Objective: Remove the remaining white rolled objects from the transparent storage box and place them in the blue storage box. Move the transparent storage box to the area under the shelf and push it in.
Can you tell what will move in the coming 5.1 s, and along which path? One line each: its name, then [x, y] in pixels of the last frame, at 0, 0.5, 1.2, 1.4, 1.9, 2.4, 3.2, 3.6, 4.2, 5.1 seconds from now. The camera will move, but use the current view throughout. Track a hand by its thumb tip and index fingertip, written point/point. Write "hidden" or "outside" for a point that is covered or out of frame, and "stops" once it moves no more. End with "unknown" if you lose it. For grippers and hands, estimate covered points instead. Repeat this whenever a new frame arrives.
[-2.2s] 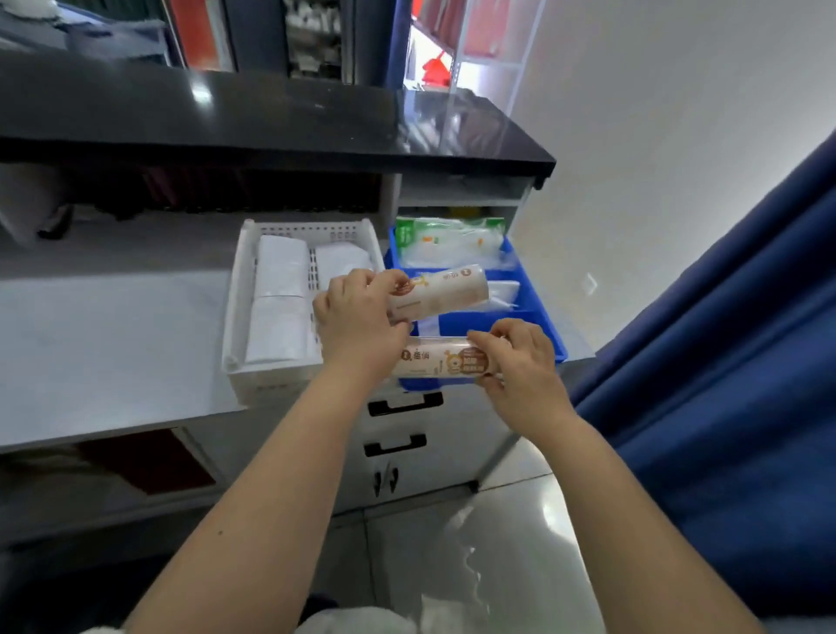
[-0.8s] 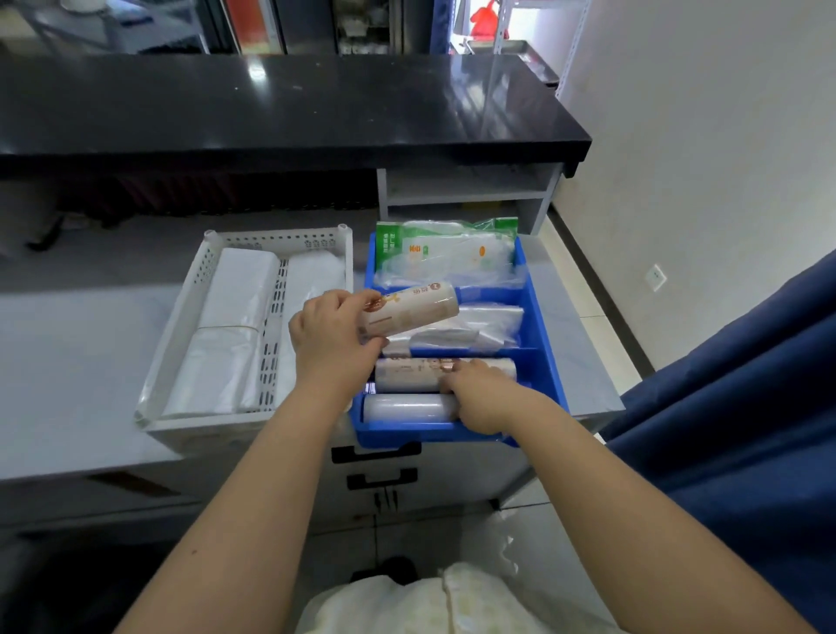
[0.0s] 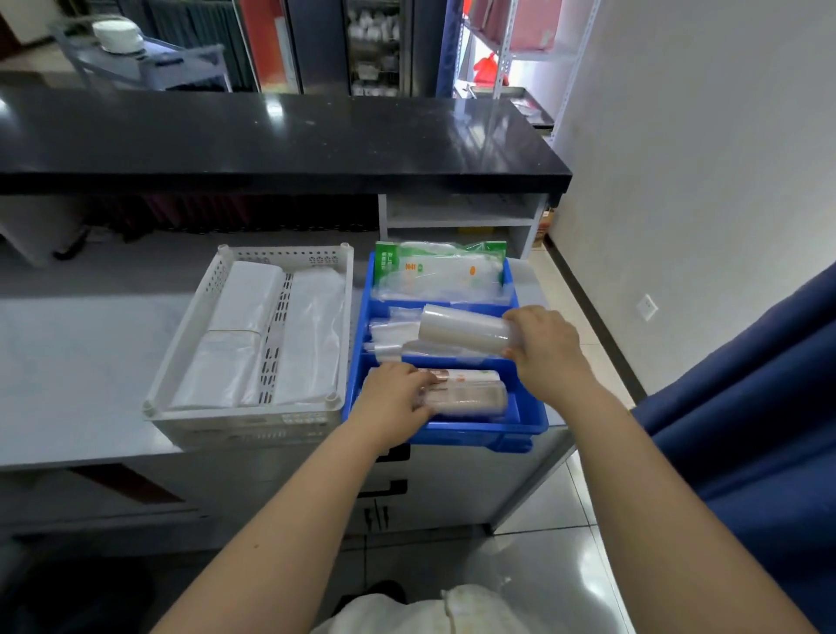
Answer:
white roll with printed label: [460, 399] [394, 413] hidden hidden hidden hidden hidden hidden hidden hidden
plain white plastic roll: [472, 331] [413, 386] hidden hidden hidden hidden hidden hidden [438, 380] [438, 380]
transparent storage box: hidden outside outside outside outside outside outside outside outside [756, 427]
left hand: [439, 406]/[439, 371] [307, 407]/[302, 377] outside outside outside outside outside outside outside [663, 465]/[673, 385]
right hand: [505, 349]/[503, 321] [436, 406]/[431, 374] outside outside outside outside outside outside unknown

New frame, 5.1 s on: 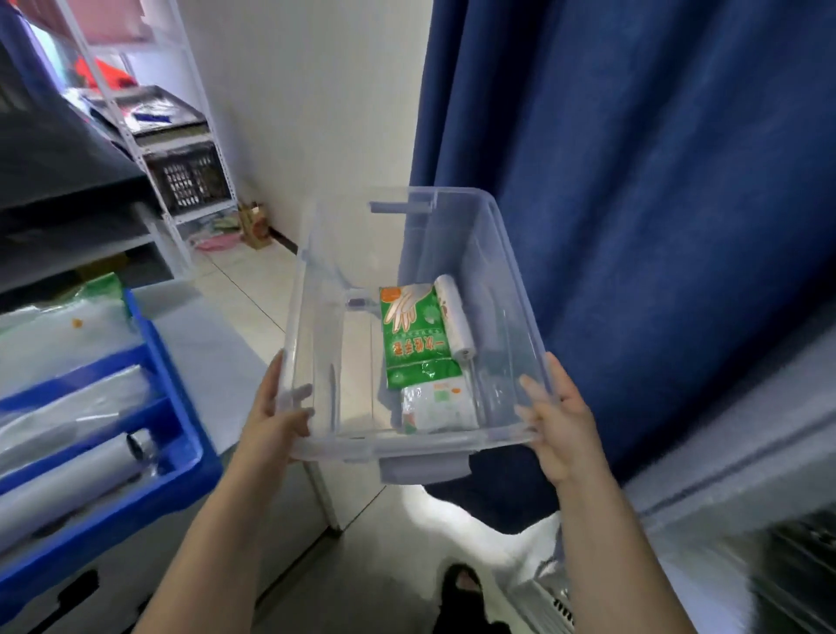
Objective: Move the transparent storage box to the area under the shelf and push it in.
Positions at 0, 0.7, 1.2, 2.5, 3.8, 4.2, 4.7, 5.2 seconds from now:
transparent storage box: [415, 329] [303, 195] [250, 145] outside [29, 124] [58, 132] [89, 151] [94, 149]
left hand: [309, 422]/[282, 350] [273, 251]/[238, 215] [235, 188]/[203, 155] outside outside outside/[15, 103] [49, 121]/[59, 124] [52, 117]/[60, 117]
right hand: [521, 388]/[545, 352] [380, 200]/[373, 174] [324, 155]/[313, 131] [53, 97]/[48, 89] [19, 118]/[43, 119] [38, 124]/[53, 123] [62, 148]/[77, 146] [69, 146]/[81, 151]

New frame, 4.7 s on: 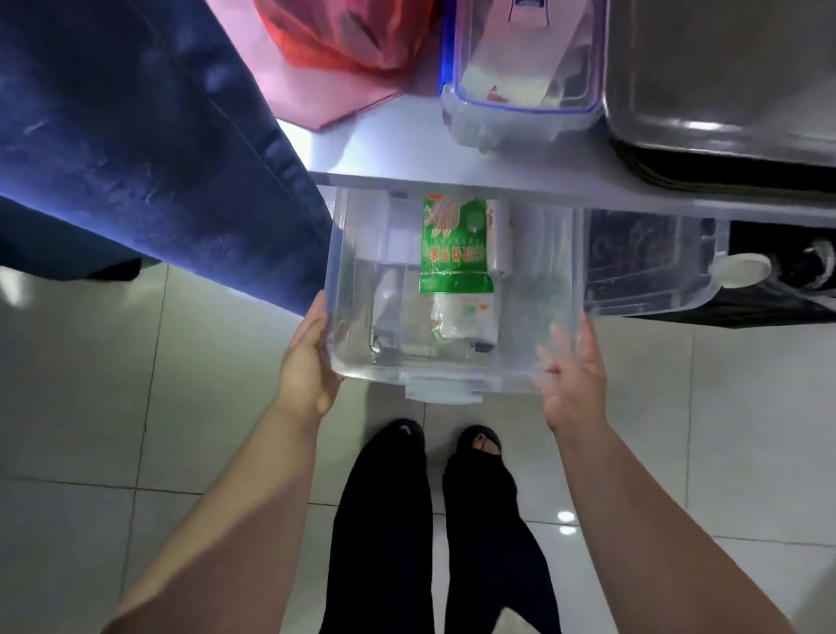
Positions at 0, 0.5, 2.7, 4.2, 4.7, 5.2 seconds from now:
transparent storage box: [453, 281] [449, 262] [437, 263] [437, 263] [437, 263] [436, 256]
transparent box lid: [647, 261] [647, 261] [570, 289] [433, 273] [439, 248] [436, 247]
left hand: [328, 313]/[340, 288] [371, 300]/[362, 272] [511, 337]/[534, 282] [333, 347]/[333, 355] [328, 263]/[328, 281] [400, 332]/[414, 271]
right hand: [540, 358]/[575, 318] [574, 341]/[593, 320] [604, 382]/[610, 359] [543, 326]/[562, 307] [540, 293]/[536, 310] [442, 350]/[460, 281]

